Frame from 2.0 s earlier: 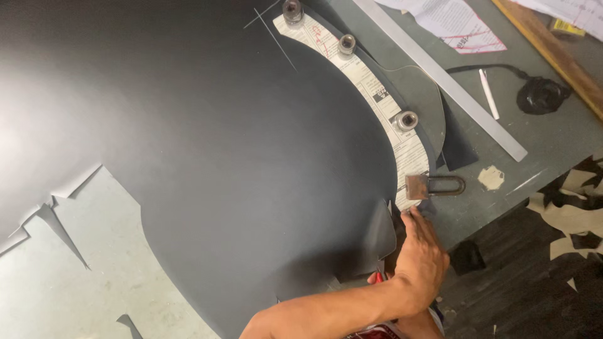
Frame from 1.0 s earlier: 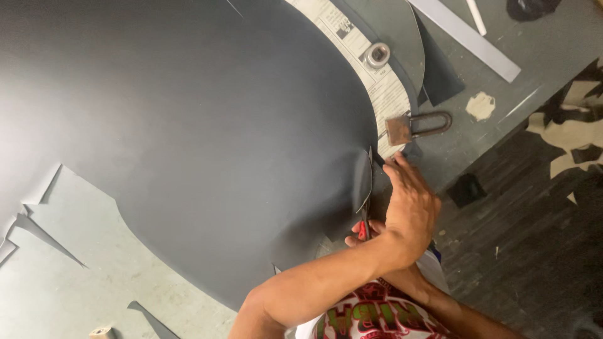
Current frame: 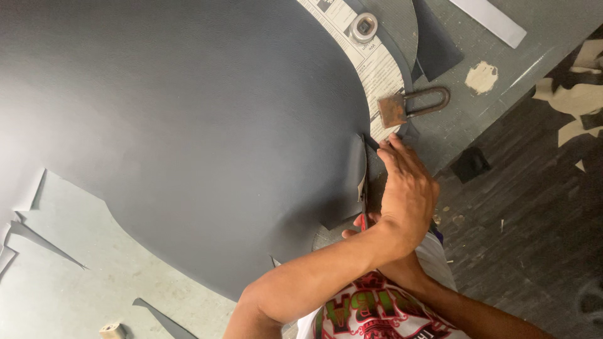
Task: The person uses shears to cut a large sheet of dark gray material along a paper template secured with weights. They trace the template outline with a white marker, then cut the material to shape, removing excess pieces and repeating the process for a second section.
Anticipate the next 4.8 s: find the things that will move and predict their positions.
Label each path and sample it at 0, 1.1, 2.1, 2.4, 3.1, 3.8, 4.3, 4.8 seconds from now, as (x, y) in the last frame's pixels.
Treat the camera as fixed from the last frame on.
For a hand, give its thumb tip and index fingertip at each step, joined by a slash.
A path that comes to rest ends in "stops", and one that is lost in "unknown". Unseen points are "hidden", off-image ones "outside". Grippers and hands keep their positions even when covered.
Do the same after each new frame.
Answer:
red and black shears: (365, 198) (373, 188) (379, 173) (379, 168) (386, 162) (385, 156) (386, 147) (392, 146)
left hand: (413, 188)/(402, 150) (416, 189)/(408, 158) (351, 144)/(331, 138) (352, 145)/(332, 139) (353, 149)/(334, 142) (350, 154)/(334, 147) (348, 147)/(331, 139) (352, 150)/(335, 144)
right hand: (351, 245)/(352, 233) (359, 236)/(358, 223) (364, 211)/(371, 201) (366, 206)/(373, 196) (374, 203)/(378, 191) (376, 194)/(385, 186) (380, 186)/(387, 177) (385, 183)/(392, 173)

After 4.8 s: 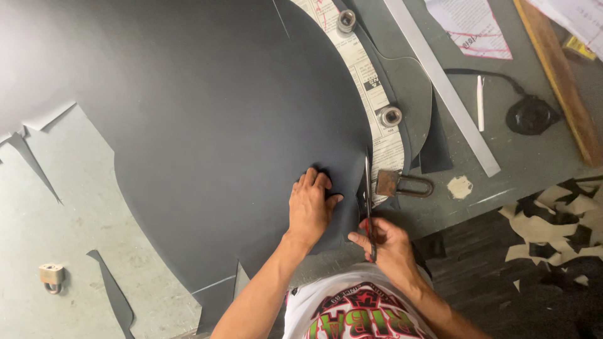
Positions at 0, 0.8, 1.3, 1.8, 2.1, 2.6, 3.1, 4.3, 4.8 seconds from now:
red and black shears: (369, 209) (377, 202) (380, 198) (386, 194) (386, 192) (386, 185) (387, 186) (391, 178) (389, 171)
left hand: (338, 199)/(328, 188) (340, 201)/(329, 190) (339, 204)/(329, 195) (340, 207)/(330, 197) (341, 210)/(331, 201) (338, 162)/(322, 151) (366, 156)/(318, 106) (370, 162)/(322, 111) (369, 164)/(322, 111)
right hand: (352, 237)/(360, 231) (361, 232)/(369, 224) (366, 228)/(373, 221) (373, 223)/(379, 215) (375, 225)/(382, 219) (373, 216)/(381, 210) (375, 217)/(382, 210) (379, 211)/(385, 205) (377, 203)/(386, 199)

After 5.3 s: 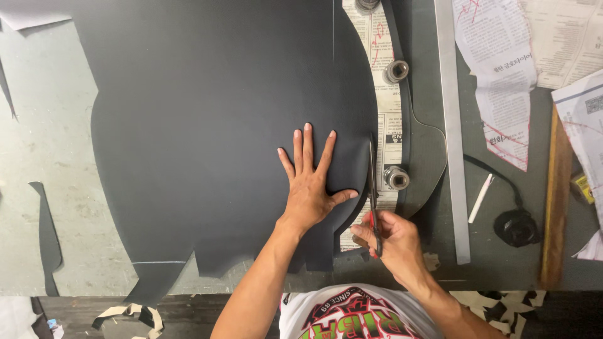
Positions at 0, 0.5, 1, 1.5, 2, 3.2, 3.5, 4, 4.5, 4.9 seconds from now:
red and black shears: (374, 200) (376, 189) (378, 181) (379, 171) (381, 164) (385, 144) (387, 137) (386, 127) (386, 119) (382, 108)
right hand: (355, 229)/(361, 225) (357, 222)/(364, 216) (360, 212)/(365, 208) (363, 201)/(369, 200) (367, 191)/(373, 193) (371, 175)/(377, 176) (373, 169)/(380, 169) (376, 162)/(384, 162) (375, 153)/(383, 151) (373, 147)/(382, 142)

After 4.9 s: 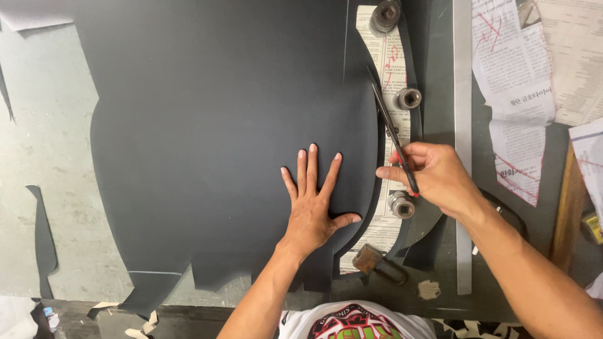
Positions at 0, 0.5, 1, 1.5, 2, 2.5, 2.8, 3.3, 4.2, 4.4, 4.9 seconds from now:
red and black shears: (393, 134) (395, 122) (392, 111) (391, 100) (390, 92) (390, 88) (389, 87) (391, 122) (347, 93) (346, 89) (349, 70)
large dark gray sheet: (228, 132) (228, 132) (228, 132) (228, 132) (228, 132) (228, 132) (228, 132) (213, 118) (209, 124) stops
left hand: (359, 223)/(338, 156) (360, 222)/(338, 156) (361, 223)/(339, 156) (361, 224)/(339, 156) (361, 223)/(339, 156) (360, 223)/(338, 155) (358, 221)/(337, 155) (297, 178)/(282, 158) (290, 176)/(274, 161) stops
right hand: (380, 174)/(390, 169) (384, 164)/(394, 157) (384, 154)/(393, 143) (383, 144)/(392, 135) (383, 136)/(392, 127) (384, 132)/(393, 123) (384, 132)/(393, 123) (375, 161)/(379, 156) (326, 121)/(334, 125) (323, 119)/(333, 123) (324, 100)/(335, 108)

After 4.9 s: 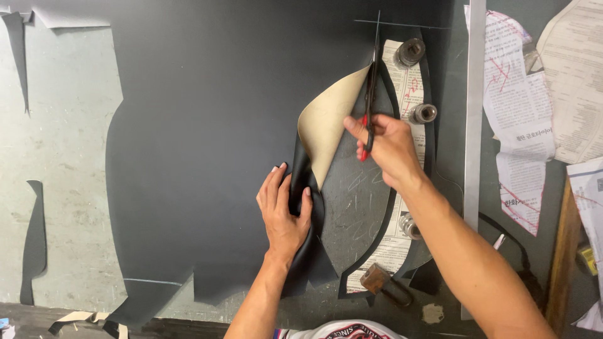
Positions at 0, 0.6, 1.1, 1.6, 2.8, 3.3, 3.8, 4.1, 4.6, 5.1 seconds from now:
red and black shears: (370, 99) (373, 86) (490, 77) (488, 59) (472, 41) (463, 35) (454, 32) (470, 55) (553, 257) (521, 272)
large dark socket weight: (410, 53) (410, 53) (410, 53) (410, 53) (410, 53) (410, 53) (410, 53) (409, 59) (406, 40) (447, 190)
large dark gray sheet: (226, 137) (225, 135) (242, 123) (246, 105) stops
left hand: (305, 191)/(292, 175) (305, 192)/(292, 176) (363, 176)/(359, 149) (419, 69)/(413, 32) (416, 75)/(407, 43) (418, 74)/(409, 42) (414, 76)/(406, 44) (414, 75)/(404, 42) (418, 58)/(408, 27) (440, 199)/(446, 167)
right hand: (347, 123)/(353, 132) (349, 108)/(355, 118) (467, 120)/(470, 119) (501, 98)/(495, 88) (497, 84)/(489, 65) (488, 81)/(479, 62) (480, 76)/(471, 58) (476, 105)/(480, 86) (515, 286)/(560, 266) (501, 293)/(529, 278)

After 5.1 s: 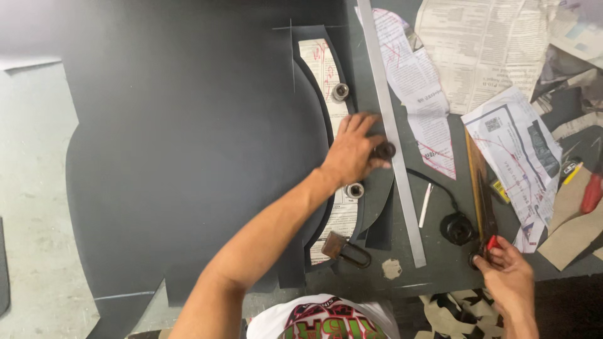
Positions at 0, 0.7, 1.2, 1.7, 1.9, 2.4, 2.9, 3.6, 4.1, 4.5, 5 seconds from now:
curved newspaper template: (344, 193) (344, 193) (352, 173) (355, 165) (358, 167) (350, 187) (295, 203) (291, 143) (270, 116) stops
small steel socket weight: (340, 92) (367, 99) (391, 100) stops
shiny chrome socket weight: (354, 190) (353, 193) (394, 195) (407, 185) stops
rusty long-shackle padlock: (341, 249) (341, 249) (341, 249) (341, 249) (341, 249) (341, 249) (340, 231) (370, 248) (381, 241) (381, 241) hidden
white marker: (425, 205) (425, 205) (425, 205) (425, 205) (425, 205) (425, 205) (425, 205) (425, 205) (425, 205) (441, 170) (321, 192)
curved dark gray cut piece: (360, 205) (360, 205) (367, 184) (373, 178) (377, 180) (350, 178) (313, 196) (302, 181) (245, 117) (245, 117) (238, 140)
left hand: (387, 169)/(384, 141) (366, 109)/(371, 91) (352, 140)/(361, 110) (337, 140)/(367, 111) (335, 144)/(366, 109) (317, 163)/(333, 135) (297, 193)/(312, 151) (274, 145)/(272, 138) (229, 154)/(232, 150) (255, 196)/(246, 176) (266, 220)/(258, 192)
right hand: (475, 258)/(494, 239) (344, 212)/(352, 183) (387, 201)/(394, 184) (420, 209)/(432, 194) (439, 223)/(452, 208) (451, 217)/(462, 206) (335, 238)/(346, 213) (359, 256)/(370, 232) (443, 194)/(455, 184) (446, 176)/(452, 169) (347, 198)/(345, 186)

